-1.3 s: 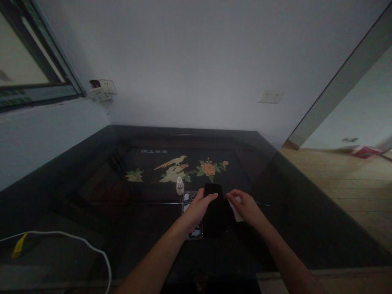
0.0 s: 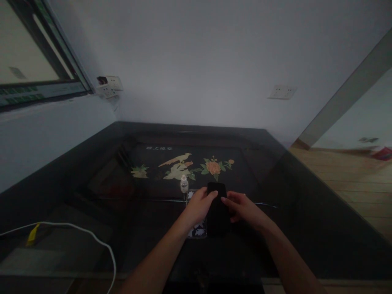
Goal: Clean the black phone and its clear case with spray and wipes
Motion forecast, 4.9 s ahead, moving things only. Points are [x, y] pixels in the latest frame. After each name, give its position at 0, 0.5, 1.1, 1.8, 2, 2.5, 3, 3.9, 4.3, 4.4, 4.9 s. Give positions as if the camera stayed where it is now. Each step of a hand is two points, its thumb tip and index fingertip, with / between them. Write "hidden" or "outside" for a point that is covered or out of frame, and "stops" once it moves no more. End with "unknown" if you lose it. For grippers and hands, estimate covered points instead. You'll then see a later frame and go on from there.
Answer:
clear patterned phone case: [197, 217] [198, 216] [202, 210] [218, 209] [217, 209] [217, 206] [221, 213] [217, 205] stops
left hand: [218, 191]/[218, 194] [202, 195]/[199, 202] [194, 200]/[193, 203] [212, 194]/[212, 195] [212, 194]/[212, 196] [210, 192]/[208, 196] [214, 196]/[215, 199] [211, 195]/[213, 207] [218, 227]/[217, 223] [218, 227]/[217, 222] [221, 220]/[218, 211]
right hand: [220, 198]/[222, 203] [223, 199]/[224, 205] [223, 197]/[225, 204] [221, 198]/[222, 204] [221, 197]/[226, 201] [224, 193]/[228, 195] [224, 190]/[220, 194] [218, 196]/[214, 200] [218, 197]/[214, 200] [218, 197]/[213, 200] [218, 195]/[214, 197]

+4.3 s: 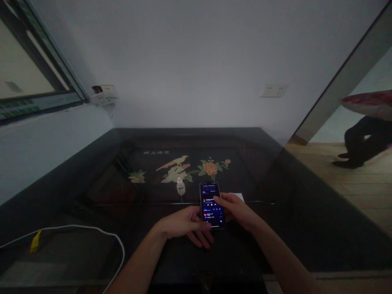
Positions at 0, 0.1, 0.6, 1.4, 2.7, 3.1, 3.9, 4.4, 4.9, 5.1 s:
black phone: [212, 205] [211, 205] [212, 204] [211, 201] [208, 212] stops
clear patterned phone case: [212, 205] [211, 205] [212, 204] [211, 201] [208, 212] stops
left hand: [213, 227]/[214, 223] [213, 226]/[213, 223] [216, 220]/[215, 211] [222, 223]/[211, 201] [199, 199]/[201, 193] [198, 201]/[199, 193] [201, 199]/[197, 193] [203, 200]/[196, 214] [194, 190]/[186, 203] [203, 200]/[196, 211]
right hand: [213, 197]/[210, 201] [213, 197]/[209, 200] [213, 196]/[210, 197] [212, 197]/[209, 198] [215, 196]/[212, 200] [214, 197]/[212, 201] [214, 197]/[214, 196] [228, 182]/[227, 192] stops

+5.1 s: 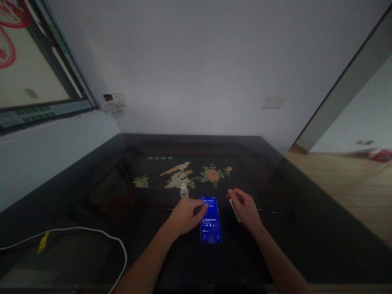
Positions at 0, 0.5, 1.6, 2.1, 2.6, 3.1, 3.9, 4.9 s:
left hand: [207, 206]/[199, 217] [208, 203]/[201, 212] [219, 207]/[204, 197] [220, 207]/[204, 197] [219, 207]/[204, 197] [219, 208]/[202, 202] [202, 203]/[199, 207] [220, 208]/[202, 197]
right hand: [228, 190]/[228, 199] [229, 190]/[228, 199] [230, 190]/[228, 200] [228, 191]/[226, 200] [229, 191]/[226, 200] [228, 191]/[227, 200] [220, 199]/[222, 208] [222, 197]/[223, 207]

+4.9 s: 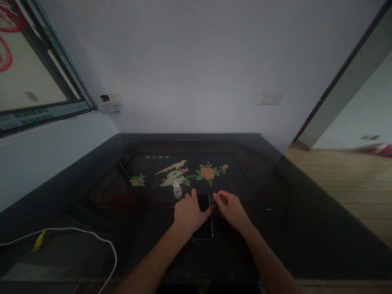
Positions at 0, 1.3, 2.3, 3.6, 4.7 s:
left hand: [212, 205]/[196, 195] [194, 195]/[197, 192] [189, 192]/[195, 187] [189, 191]/[196, 187] [195, 198]/[198, 199]
right hand: [214, 195]/[215, 204] [209, 200]/[209, 194] [204, 206]/[200, 204] [205, 207]/[199, 204] [197, 209]/[202, 196]

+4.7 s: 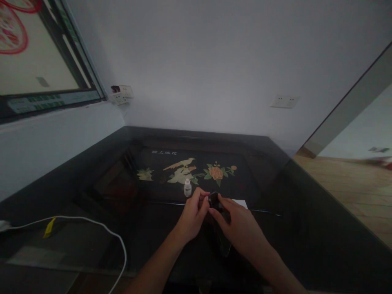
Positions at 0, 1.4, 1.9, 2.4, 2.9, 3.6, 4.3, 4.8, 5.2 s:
black phone: [219, 222] [218, 214] [232, 204] [230, 212] [238, 213] [233, 212] [229, 215] [229, 216] [228, 218]
clear patterned phone case: [219, 225] [215, 219] [212, 230] [202, 218] [207, 219] [204, 216] [204, 208] [200, 211] [200, 211]
left hand: [210, 198]/[211, 199] [213, 201]/[216, 202] [203, 195]/[207, 196] [198, 186]/[208, 197] [214, 211]/[202, 187] [208, 205]/[204, 191] [230, 236]/[220, 207] [226, 245]/[220, 215] [227, 245]/[220, 210]
right hand: [212, 209]/[214, 196] [222, 207]/[218, 209] [237, 182]/[230, 184] [227, 187]/[222, 185] [228, 189]/[223, 186] [232, 188]/[223, 185] [230, 191]/[224, 189] [228, 193]/[226, 191] [225, 193]/[224, 193]

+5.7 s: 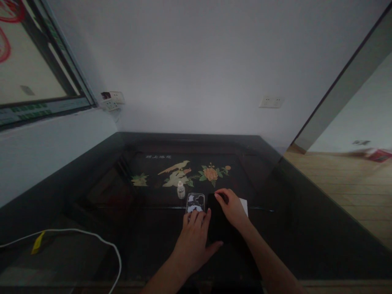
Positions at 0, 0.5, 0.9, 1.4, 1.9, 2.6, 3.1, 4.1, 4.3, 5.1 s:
small bottle cap: [180, 183] [180, 183] [180, 183] [180, 183] [181, 184] [182, 185] [182, 185] [183, 185] [182, 185] [187, 175]
left hand: [221, 243]/[213, 211] [222, 242]/[213, 212] [223, 242]/[213, 211] [221, 244]/[215, 214] [183, 180]/[177, 174] [186, 194]/[183, 191] [184, 195]/[183, 191] [184, 195]/[183, 191] [184, 196]/[182, 191] [187, 196]/[182, 191]
right hand: [217, 194]/[215, 194] [218, 195]/[216, 196] [217, 196]/[216, 197] [218, 195]/[216, 196] [227, 191]/[227, 191] [189, 193]/[193, 185] [181, 189]/[181, 186] [179, 189]/[181, 179] [181, 189]/[180, 180] [187, 177]/[186, 173]

